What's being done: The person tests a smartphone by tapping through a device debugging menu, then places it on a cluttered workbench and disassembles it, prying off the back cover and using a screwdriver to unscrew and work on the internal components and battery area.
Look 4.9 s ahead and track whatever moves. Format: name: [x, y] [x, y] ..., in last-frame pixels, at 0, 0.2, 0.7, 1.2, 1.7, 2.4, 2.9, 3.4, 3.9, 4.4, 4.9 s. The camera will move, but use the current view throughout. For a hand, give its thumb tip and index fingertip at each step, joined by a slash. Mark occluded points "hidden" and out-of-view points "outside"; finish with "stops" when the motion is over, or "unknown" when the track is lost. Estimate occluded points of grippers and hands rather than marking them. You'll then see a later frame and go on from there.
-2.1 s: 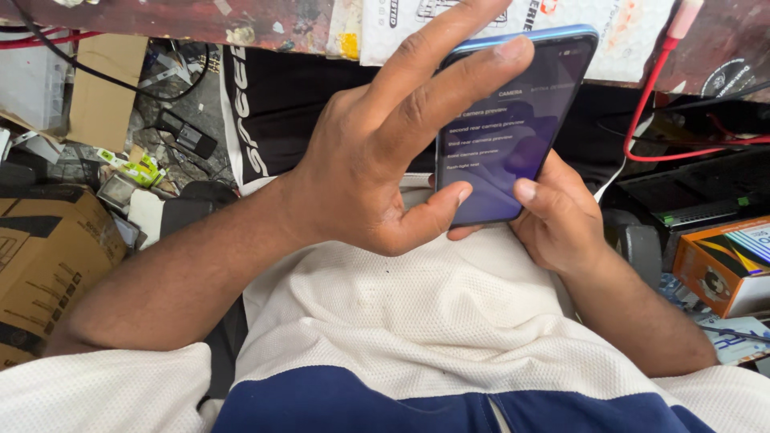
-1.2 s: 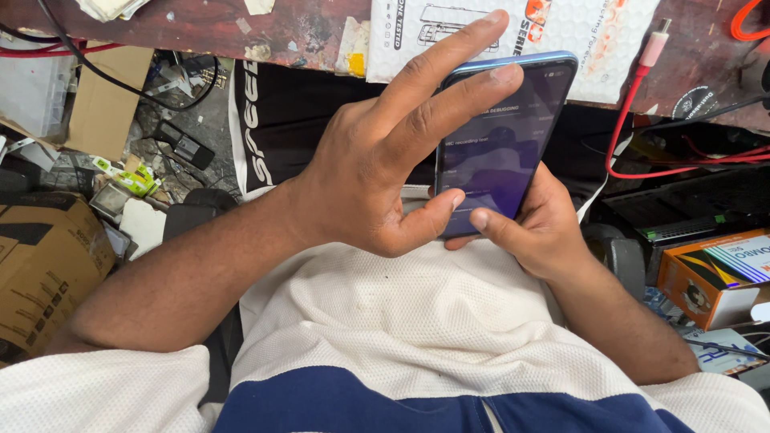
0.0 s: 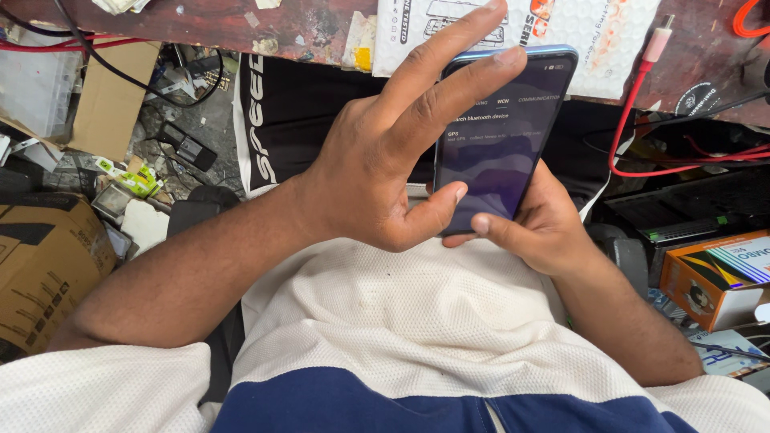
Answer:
blue smartphone with open back: [498, 142] [499, 142] [499, 143] [497, 142] [492, 138] [490, 139] [489, 139] [479, 145] [478, 151] [490, 159] [493, 157]
left hand: [414, 185]/[466, 89] [415, 187]/[467, 88] [414, 186]/[468, 86] [408, 186]/[464, 87] [405, 184]/[458, 83] [401, 183]/[455, 85] [404, 178]/[449, 76] [409, 121]/[419, 34] [402, 120]/[420, 34] [411, 143]/[444, 37] [413, 161]/[450, 70]
right hand: [479, 216]/[482, 141] [480, 225]/[484, 142] [483, 215]/[481, 143] [475, 215]/[476, 145] [518, 188]/[470, 149] [492, 197]/[466, 148] [471, 207]/[462, 151] [471, 216]/[462, 153] [471, 222]/[461, 158] [550, 167]/[468, 136] [548, 156]/[470, 135]

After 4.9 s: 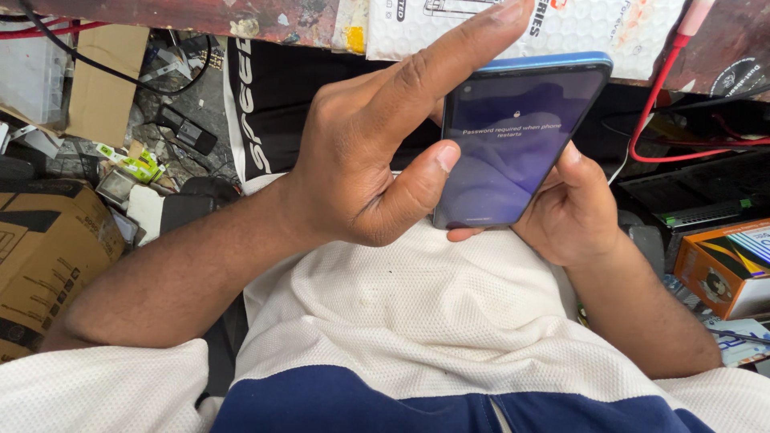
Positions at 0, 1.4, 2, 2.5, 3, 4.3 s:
blue smartphone with open back: [515, 144] [509, 158] [514, 154] [527, 166] [491, 191] [498, 173]
left hand: [425, 152]/[467, 48] [464, 125]/[508, 72] [465, 124]/[502, 45] [480, 201]/[506, 206] [493, 214]/[488, 179] [488, 163]/[484, 142]
right hand: [577, 142]/[489, 118] [582, 149]/[468, 131] [597, 153]/[477, 138] [506, 225]/[546, 129] [524, 209]/[498, 193] [532, 143]/[502, 177]

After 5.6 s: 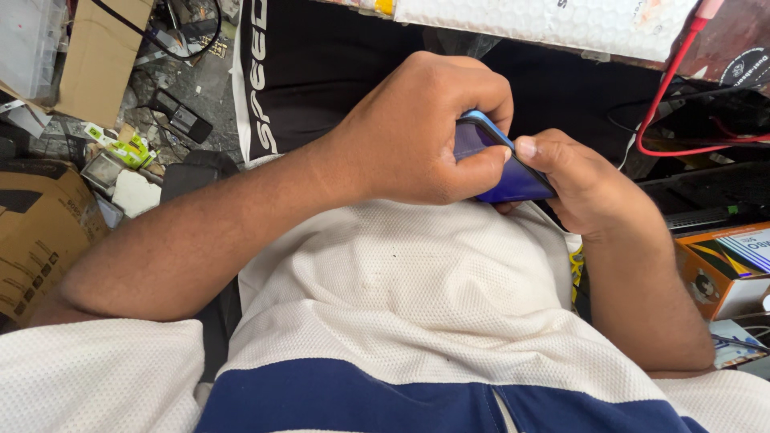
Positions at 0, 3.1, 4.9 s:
blue smartphone with open back: [500, 166] outside outside
left hand: [490, 156]/[485, 136] [554, 17]/outside unknown

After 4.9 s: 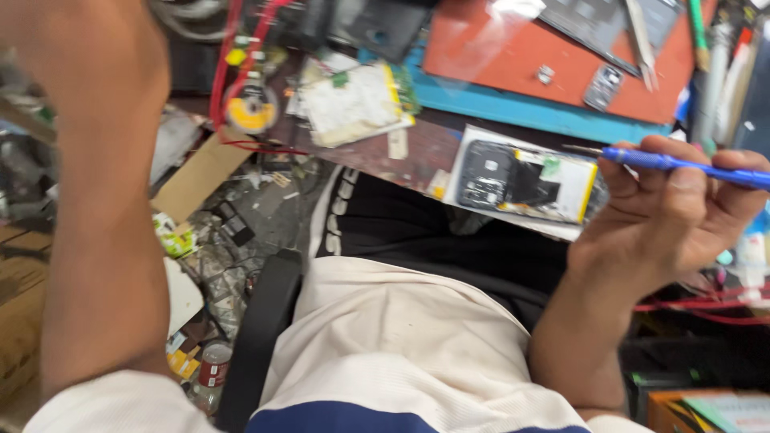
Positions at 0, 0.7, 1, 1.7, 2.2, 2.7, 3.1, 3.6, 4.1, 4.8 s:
blue precision screwdriver: [680, 165] [573, 277] [571, 281] [604, 231] [558, 214] [538, 216] [538, 204] [537, 206] [540, 206] [530, 212]
left hand: [119, 16]/[130, 8] [459, 232]/[472, 244] [459, 232]/[472, 244] [497, 210]/[506, 214] [464, 220]/[493, 209] [456, 222]/[495, 205] [477, 217]/[504, 163] [480, 217]/[508, 154] stops
right hand: [681, 176]/[728, 161] [547, 274]/[690, 304] [543, 273]/[677, 306] [575, 233]/[695, 241] [537, 213]/[600, 200] [521, 210]/[563, 208] [507, 211]/[548, 197] [515, 220]/[551, 214] [526, 213]/[560, 210] [524, 207]/[552, 210]

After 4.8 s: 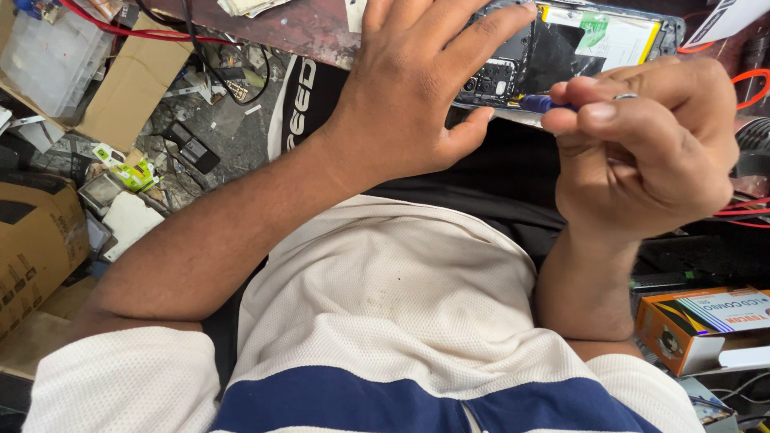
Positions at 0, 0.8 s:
blue precision screwdriver: [559, 103] outside
left hand: [486, 114]/[525, 12] [489, 113]/[493, 61]
right hand: [550, 96]/[595, 98] [738, 110]/[760, 105]

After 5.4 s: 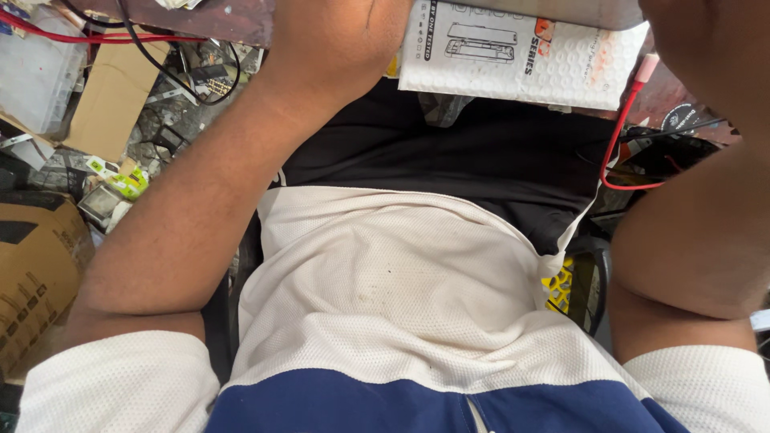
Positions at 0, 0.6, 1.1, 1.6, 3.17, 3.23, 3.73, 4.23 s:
blue smartphone with open back: [535, 10] [530, 5] [530, 3] hidden outside outside outside [544, 15]
white printed bubble-wrap pouch: [520, 51] [520, 51] [520, 51] [520, 51] [520, 51] [520, 51] [520, 51] [518, 112]
left hand: outside/[389, 11] outside/[398, 3] outside unknown
right hand: [612, 47]/outside [613, 50]/outside [617, 48]/outside [630, 46]/outside [743, 45]/[751, 21] unknown

